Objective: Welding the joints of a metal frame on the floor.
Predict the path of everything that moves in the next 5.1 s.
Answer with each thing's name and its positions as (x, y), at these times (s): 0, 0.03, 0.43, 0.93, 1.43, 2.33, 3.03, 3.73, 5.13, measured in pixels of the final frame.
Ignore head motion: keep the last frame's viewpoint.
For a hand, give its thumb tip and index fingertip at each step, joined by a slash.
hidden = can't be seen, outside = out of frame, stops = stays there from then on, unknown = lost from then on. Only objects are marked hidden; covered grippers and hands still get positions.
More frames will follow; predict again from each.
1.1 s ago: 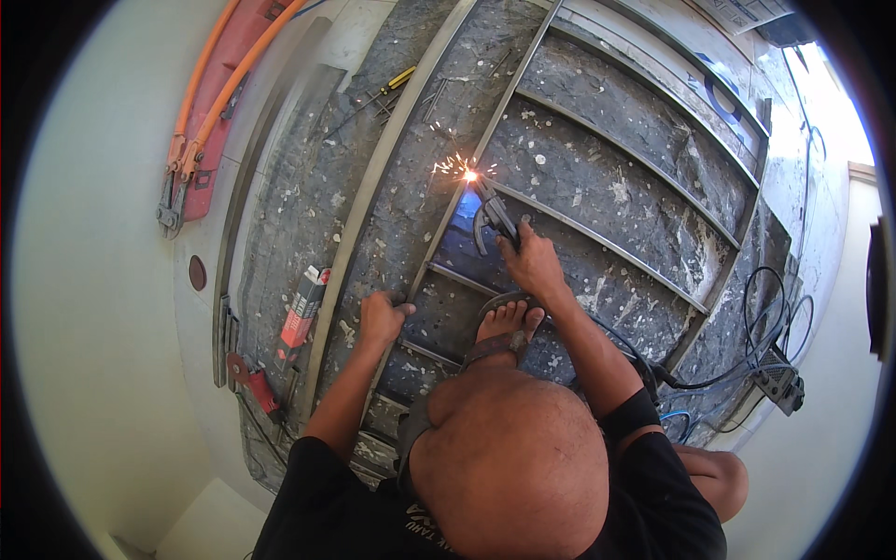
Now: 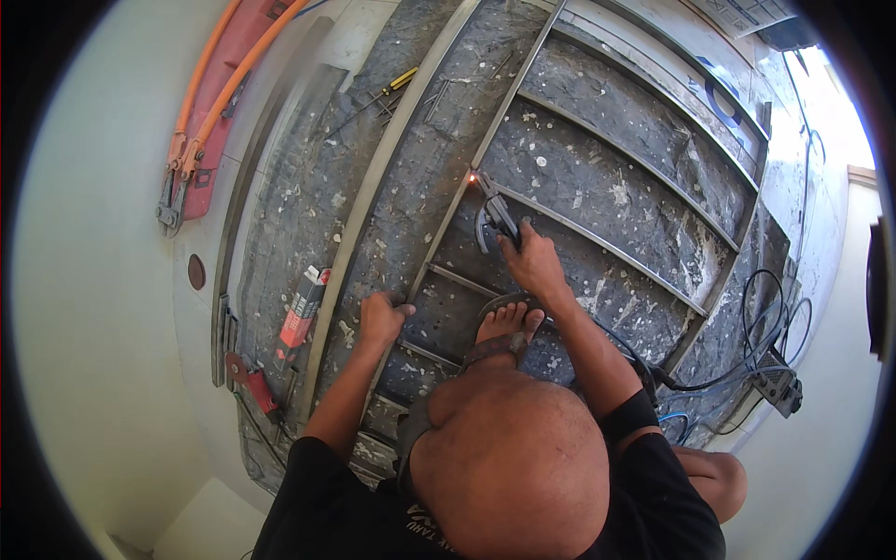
black welding electrode holder with cable: (500, 217) (500, 217) (500, 216) (499, 216) (630, 147) (833, 226) (812, 210) (792, 200) (679, 238)
left hand: (410, 309)/(398, 298) (410, 309)/(399, 298) (411, 308)/(400, 298) (411, 308)/(400, 298) (410, 308)/(397, 297) (574, 237)/(572, 227) (598, 252)/(583, 229) (598, 254)/(588, 228) (503, 309)/(503, 293)
right hand: (502, 238)/(519, 235) (502, 238)/(518, 235) (502, 238)/(520, 236) (502, 238)/(521, 239) (623, 183)/(623, 192) (830, 218)/(814, 230) (806, 203)/(795, 216) (790, 221)/(778, 204) (668, 263)/(676, 239)

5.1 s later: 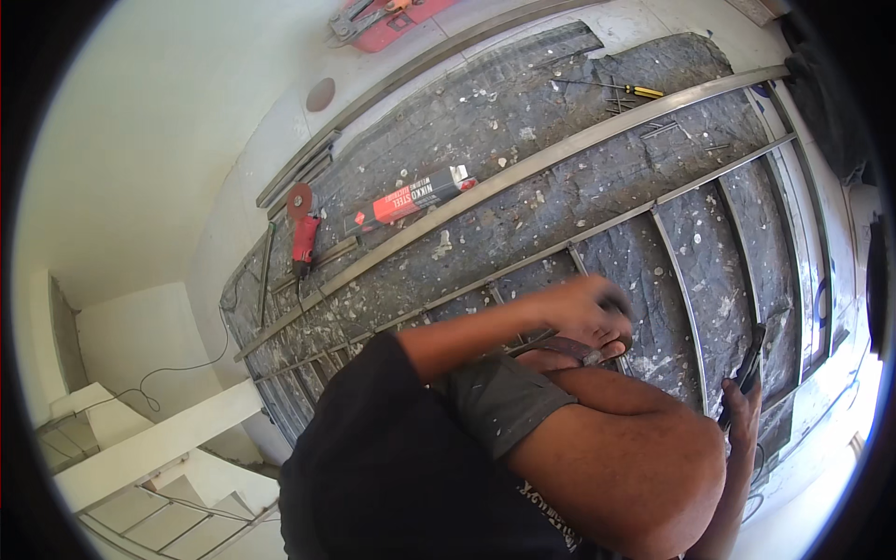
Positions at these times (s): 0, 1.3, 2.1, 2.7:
black welding electrode holder with cable: (746, 370) (782, 340) hidden hidden
left hand: (620, 325)/(618, 312) (567, 100)/(567, 88) unknown
right hand: (730, 380)/(741, 369) (763, 345)/(764, 349) unknown

